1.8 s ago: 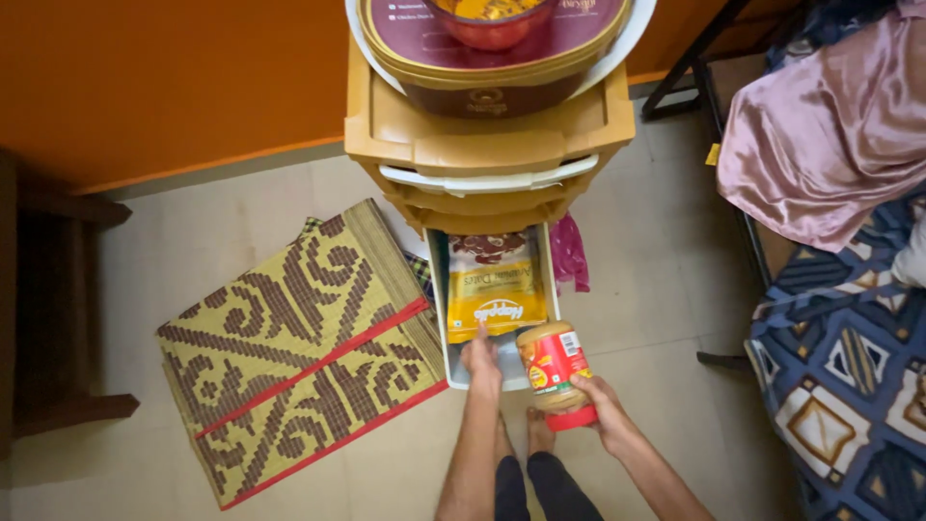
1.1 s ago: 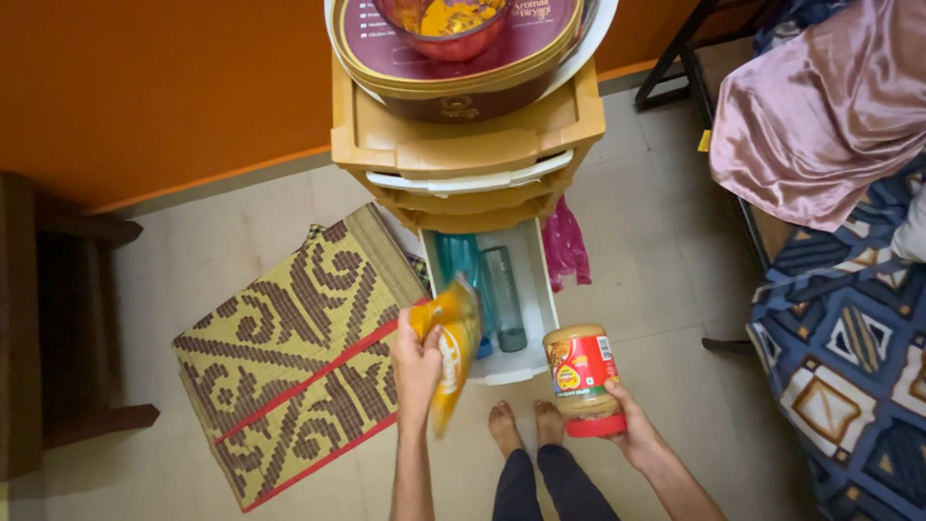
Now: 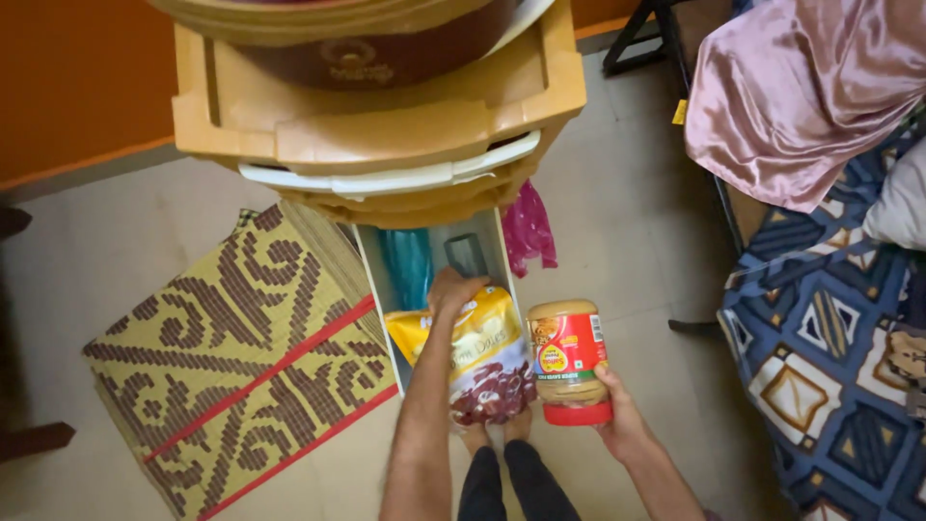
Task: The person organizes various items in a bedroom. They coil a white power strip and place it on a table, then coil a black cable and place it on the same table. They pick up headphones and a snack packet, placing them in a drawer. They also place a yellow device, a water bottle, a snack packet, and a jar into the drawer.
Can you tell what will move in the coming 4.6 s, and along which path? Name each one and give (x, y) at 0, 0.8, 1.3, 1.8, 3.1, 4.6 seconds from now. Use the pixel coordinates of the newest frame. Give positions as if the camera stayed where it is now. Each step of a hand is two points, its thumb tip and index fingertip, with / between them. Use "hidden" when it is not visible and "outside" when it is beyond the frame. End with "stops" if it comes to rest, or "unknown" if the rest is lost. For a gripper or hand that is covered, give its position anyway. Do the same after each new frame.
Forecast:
yellow packet of dates: (475, 355) (417, 398) (430, 390) (428, 385) (445, 290) (433, 280)
peanut butter jar with red lid: (569, 362) (375, 259) (364, 240) (364, 240) (364, 240) hidden
clear grey water bottle: (469, 265) (300, 331) (370, 311) (374, 301) hidden hidden
left hand: (490, 278)/(461, 285) (431, 325)/(416, 339) (452, 306)/(430, 329) (455, 310)/(427, 327) (483, 306)/(460, 257) (448, 264)/(425, 235)
right hand: (602, 367)/(580, 363) (445, 269)/(496, 264) (476, 347)/(480, 319) (466, 348)/(482, 317) (502, 331)/(522, 317) (481, 346)/(473, 352)

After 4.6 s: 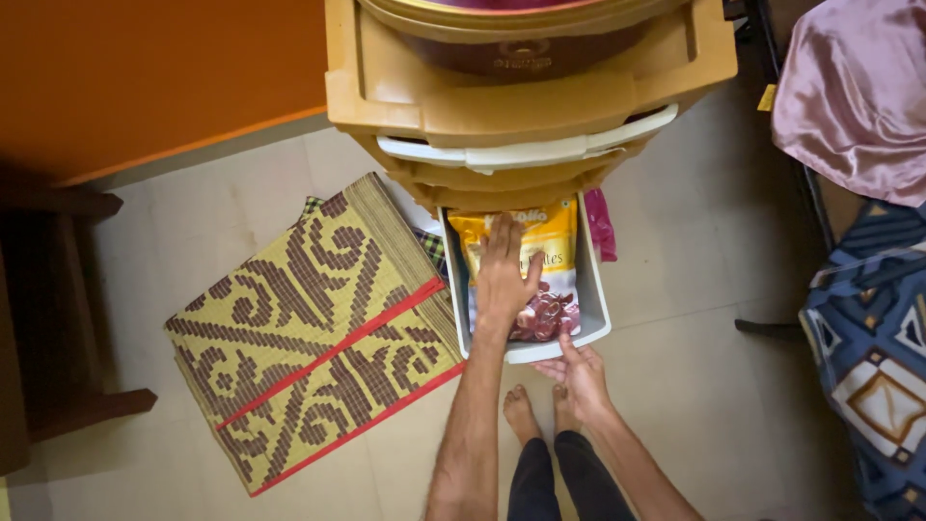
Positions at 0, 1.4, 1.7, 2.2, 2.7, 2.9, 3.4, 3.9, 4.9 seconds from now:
yellow packet of dates: (527, 269) (520, 279) (524, 296) (516, 285) (516, 285) (516, 285) (516, 285) (515, 289) (445, 377)
left hand: (543, 254)/(518, 224) (489, 264)/(452, 262) (499, 317)/(474, 303) (501, 351)/(488, 343) (508, 374)/(501, 365) (507, 398)/(508, 396) (506, 456)/(510, 453) (506, 335)/(482, 319) (448, 408)/(437, 386)
right hand: (564, 336)/(553, 342) (566, 336)/(553, 343) (567, 350)/(552, 356) (574, 349)/(583, 352) (592, 364)/(572, 349) (594, 391)/(569, 376) (601, 419)/(583, 400) (547, 318)/(580, 290) (533, 318)/(562, 282)

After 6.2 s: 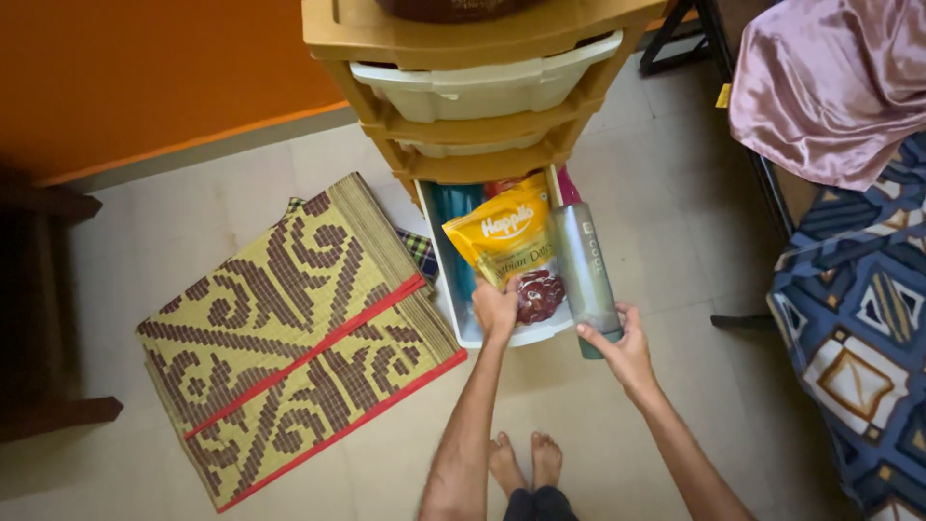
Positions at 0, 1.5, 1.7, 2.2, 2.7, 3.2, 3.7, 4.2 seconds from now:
yellow packet of dates: (514, 250) (517, 230) stops
clear grey water bottle: (586, 278) (502, 248) (498, 242) (489, 221) (491, 211) (494, 226) (488, 205) hidden
white plastic drawer: (501, 263) (501, 263) (501, 263) (501, 263) (501, 263) (506, 259) (500, 232) (483, 195)
left hand: (518, 278)/(489, 281) (479, 227)/(469, 205) (487, 234)/(471, 207) (494, 227)/(461, 203) (488, 228)/(469, 204) (491, 229)/(466, 214) (485, 239)/(483, 212) (474, 187)/(461, 160)
right hand: (582, 328)/(610, 306) (504, 283)/(522, 261) (498, 274)/(522, 247) (491, 249)/(511, 226) (505, 278)/(504, 232) (533, 324)/(540, 319) (528, 289)/(524, 293) (506, 223)/(503, 221)

